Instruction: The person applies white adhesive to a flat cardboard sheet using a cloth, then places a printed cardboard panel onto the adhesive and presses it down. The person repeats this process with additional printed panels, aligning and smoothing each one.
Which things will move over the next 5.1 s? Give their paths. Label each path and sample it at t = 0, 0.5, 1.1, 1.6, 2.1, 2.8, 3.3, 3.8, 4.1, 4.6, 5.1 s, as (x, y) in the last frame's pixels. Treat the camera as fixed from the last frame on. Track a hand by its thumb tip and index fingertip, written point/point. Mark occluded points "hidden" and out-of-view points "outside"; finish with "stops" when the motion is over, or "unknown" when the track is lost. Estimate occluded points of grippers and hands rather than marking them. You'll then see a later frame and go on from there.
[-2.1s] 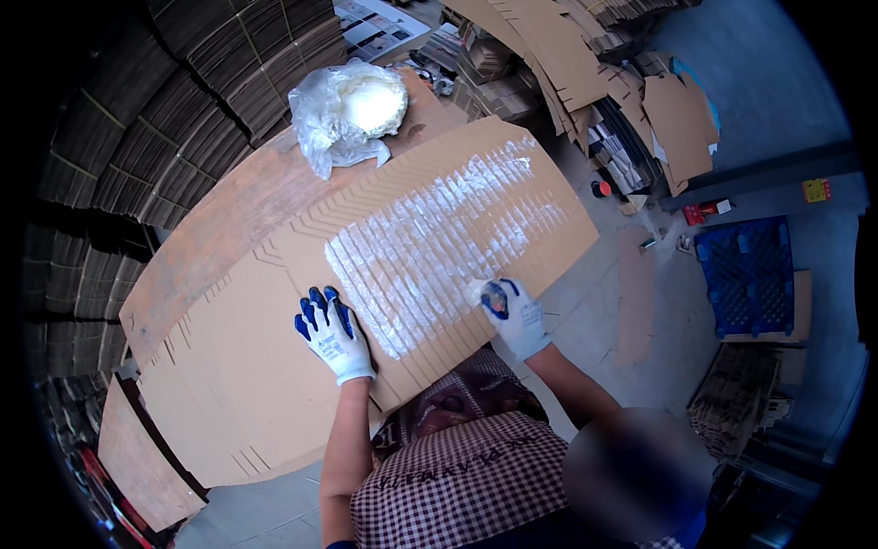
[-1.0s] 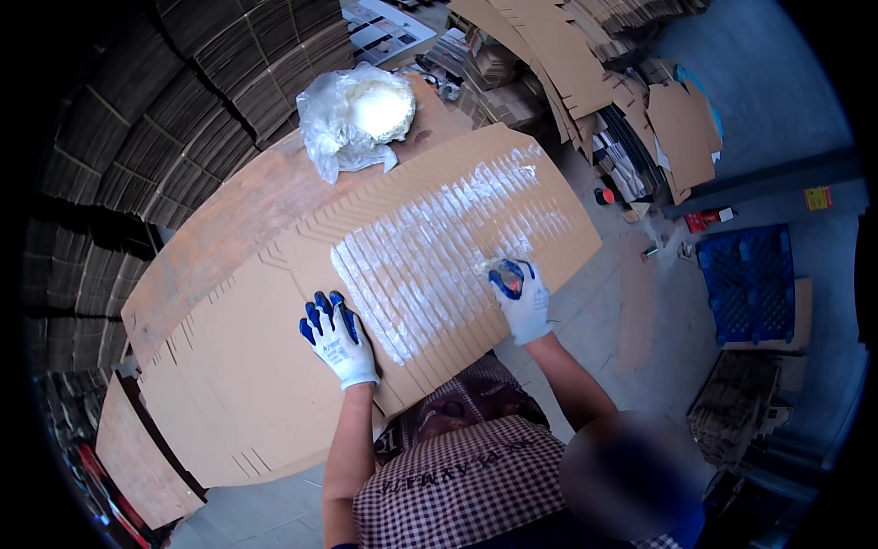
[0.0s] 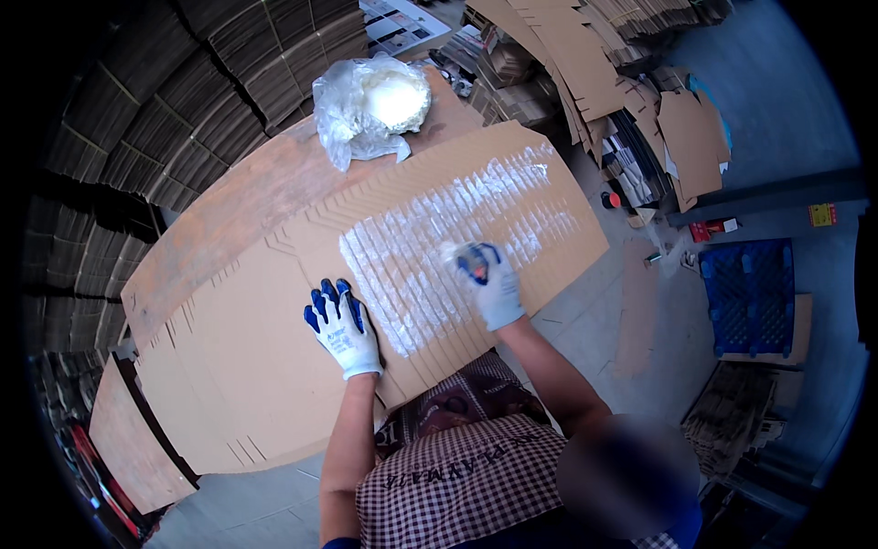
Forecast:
glue brush with red-tipped handle: (465, 261) (563, 271) (524, 290) (564, 241) (551, 261) (530, 245) (520, 220) (490, 221) (504, 178) (483, 196) (466, 180)
left hand: (355, 303)/(341, 280) (378, 319)/(368, 296) (530, 331)/(522, 317) (566, 321)/(556, 302) (563, 318)/(558, 300) (563, 318)/(556, 294) (564, 316)/(556, 295) (567, 314)/(559, 291) (572, 312)/(565, 289) (330, 302)/(322, 284) (338, 299)/(329, 283)
right hand: (462, 273)/(476, 250) (554, 278)/(569, 263) (523, 300)/(523, 276) (570, 256)/(565, 239) (570, 279)/(552, 266) (551, 270)/(539, 253) (534, 251)/(521, 232) (510, 249)/(494, 232) (513, 195)/(507, 178) (482, 205)/(487, 183) (465, 187)/(476, 172)

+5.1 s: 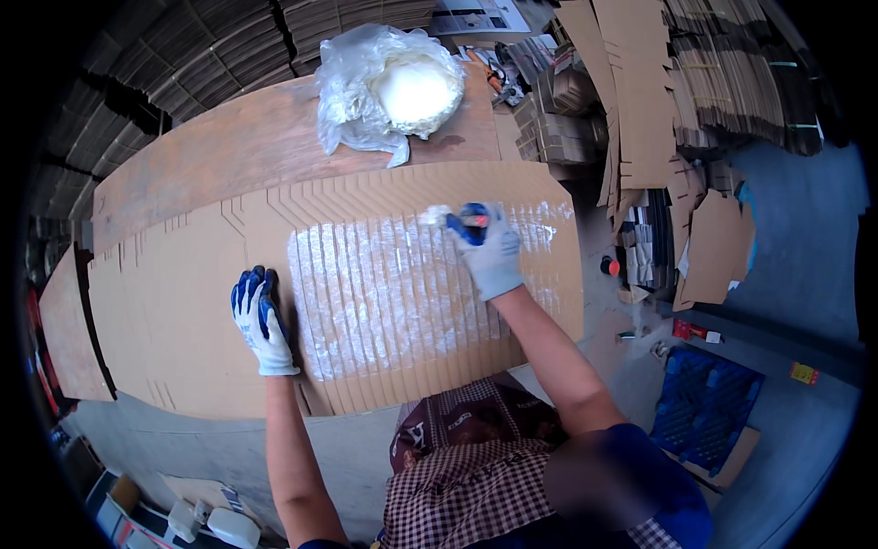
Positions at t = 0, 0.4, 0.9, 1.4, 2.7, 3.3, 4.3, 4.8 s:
glue brush with red-tipped handle: (457, 218) (453, 211) (510, 207) (491, 221) (409, 253) (412, 268) (506, 229) (490, 254)
right hand: (452, 226)/(471, 213) (450, 221)/(467, 206) (494, 210)/(511, 200) (485, 227)/(503, 214) (418, 299)/(408, 274) (408, 309)/(400, 288) (500, 260)/(500, 238) (492, 275)/(490, 256)

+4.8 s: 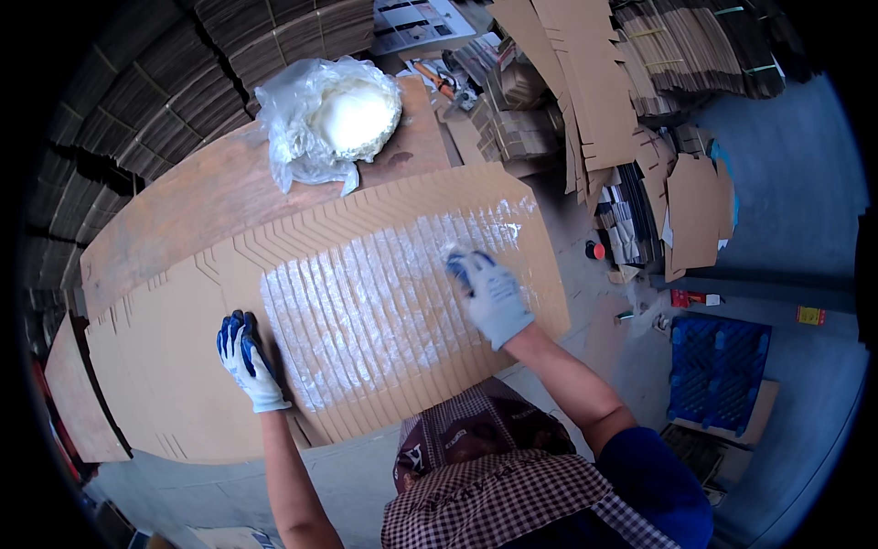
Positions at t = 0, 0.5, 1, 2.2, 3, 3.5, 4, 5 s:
glue brush with red-tipped handle: (456, 262) (458, 240) (532, 228) (522, 243) (523, 275) (492, 300) (518, 266) (525, 315)
right hand: (461, 283)/(456, 264) (464, 268)/(462, 249) (519, 238)/(529, 222) (509, 255)/(515, 234) (512, 290)/(519, 266) (494, 316)/(499, 287) (512, 283)/(517, 261) (519, 325)/(535, 308)

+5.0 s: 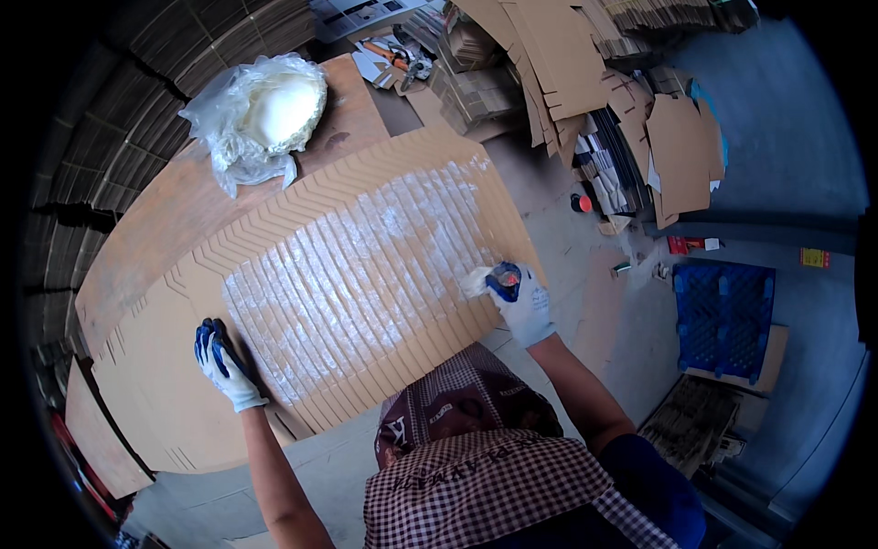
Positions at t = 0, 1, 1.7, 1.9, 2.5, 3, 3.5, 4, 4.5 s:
glue brush with red-tipped handle: (491, 280) (572, 226) (505, 229) (533, 221) (535, 231) (352, 78) (283, 79) (368, 109) (499, 200)
left hand: (220, 345)/(217, 328) (189, 367)/(187, 345) (488, 313)/(496, 286) (488, 304)/(490, 283) (490, 298)/(495, 276) (513, 290)/(513, 275) (501, 308)/(495, 294) (498, 307)/(491, 295) (492, 302)/(486, 289)
right hand: (486, 291)/(502, 271) (565, 232)/(574, 219) (506, 238)/(505, 217) (532, 230)/(530, 209) (540, 239)/(530, 220) (358, 82)/(359, 61) (276, 90)/(278, 72) (348, 92)/(346, 102) (508, 187)/(487, 193)

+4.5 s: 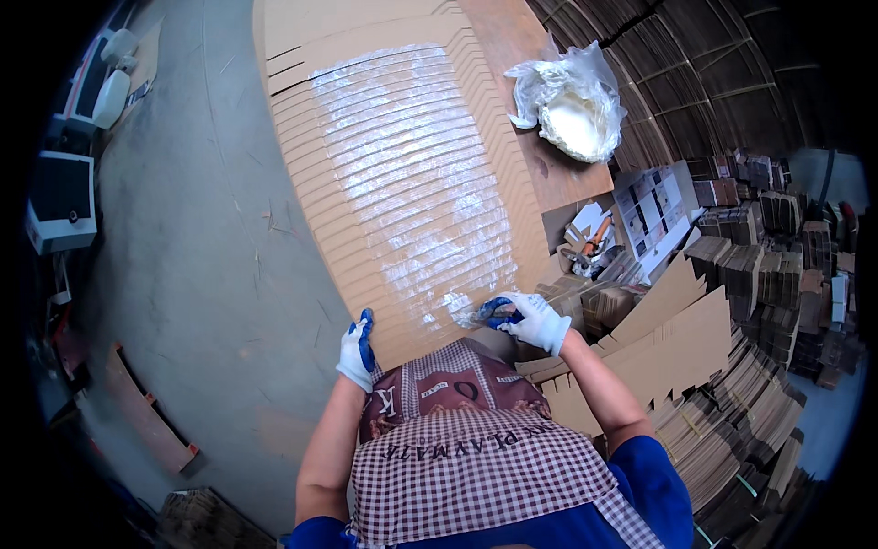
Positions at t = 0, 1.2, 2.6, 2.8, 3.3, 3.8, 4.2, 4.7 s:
glue brush with red-tipped handle: (483, 314) (442, 325) (462, 357) (490, 306) (496, 303) (504, 304) (520, 309) (520, 297)
right hand: (496, 324)/(490, 303) (446, 331)/(446, 306) (467, 369)/(459, 347) (480, 327)/(489, 299) (485, 310)/(502, 298) (497, 311)/(515, 300) (509, 315)/(531, 308) (512, 307)/(531, 297)

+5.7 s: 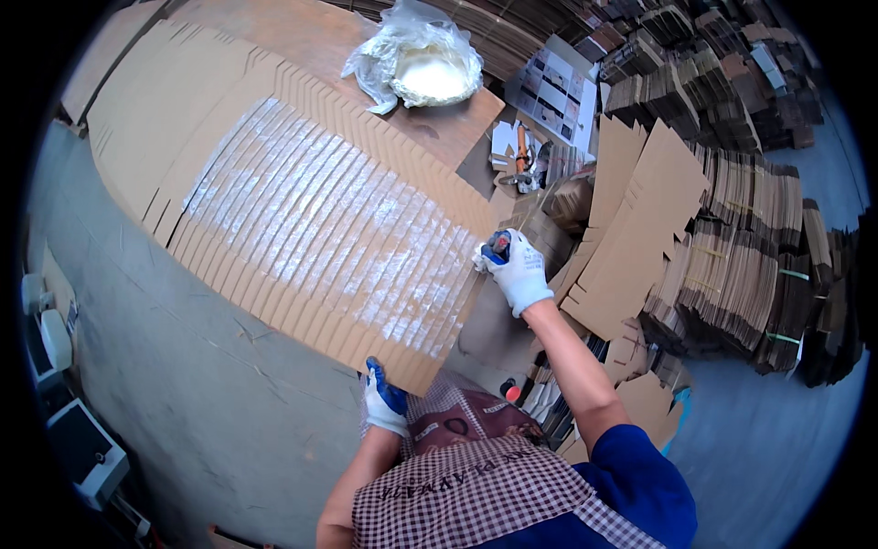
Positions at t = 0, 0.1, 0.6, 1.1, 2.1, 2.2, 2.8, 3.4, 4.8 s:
glue brush with red-tipped handle: (492, 250) (483, 242) (465, 265) (485, 316) (477, 357) (473, 359) (434, 339) (457, 329) (454, 352)
left hand: (368, 362)/(385, 350) (369, 362)/(387, 350) (373, 358)/(384, 347) (371, 357)/(387, 345) (372, 358)/(382, 345) (373, 357)/(383, 344) (371, 355)/(390, 343) (374, 354)/(386, 341) (383, 350)/(395, 338)
right hand: (479, 253)/(494, 238) (472, 247)/(487, 231) (457, 269)/(471, 253) (477, 321)/(489, 303) (470, 370)/(479, 348) (468, 373)/(477, 351) (453, 367)/(441, 348) (456, 345)/(454, 325) (450, 364)/(452, 348)

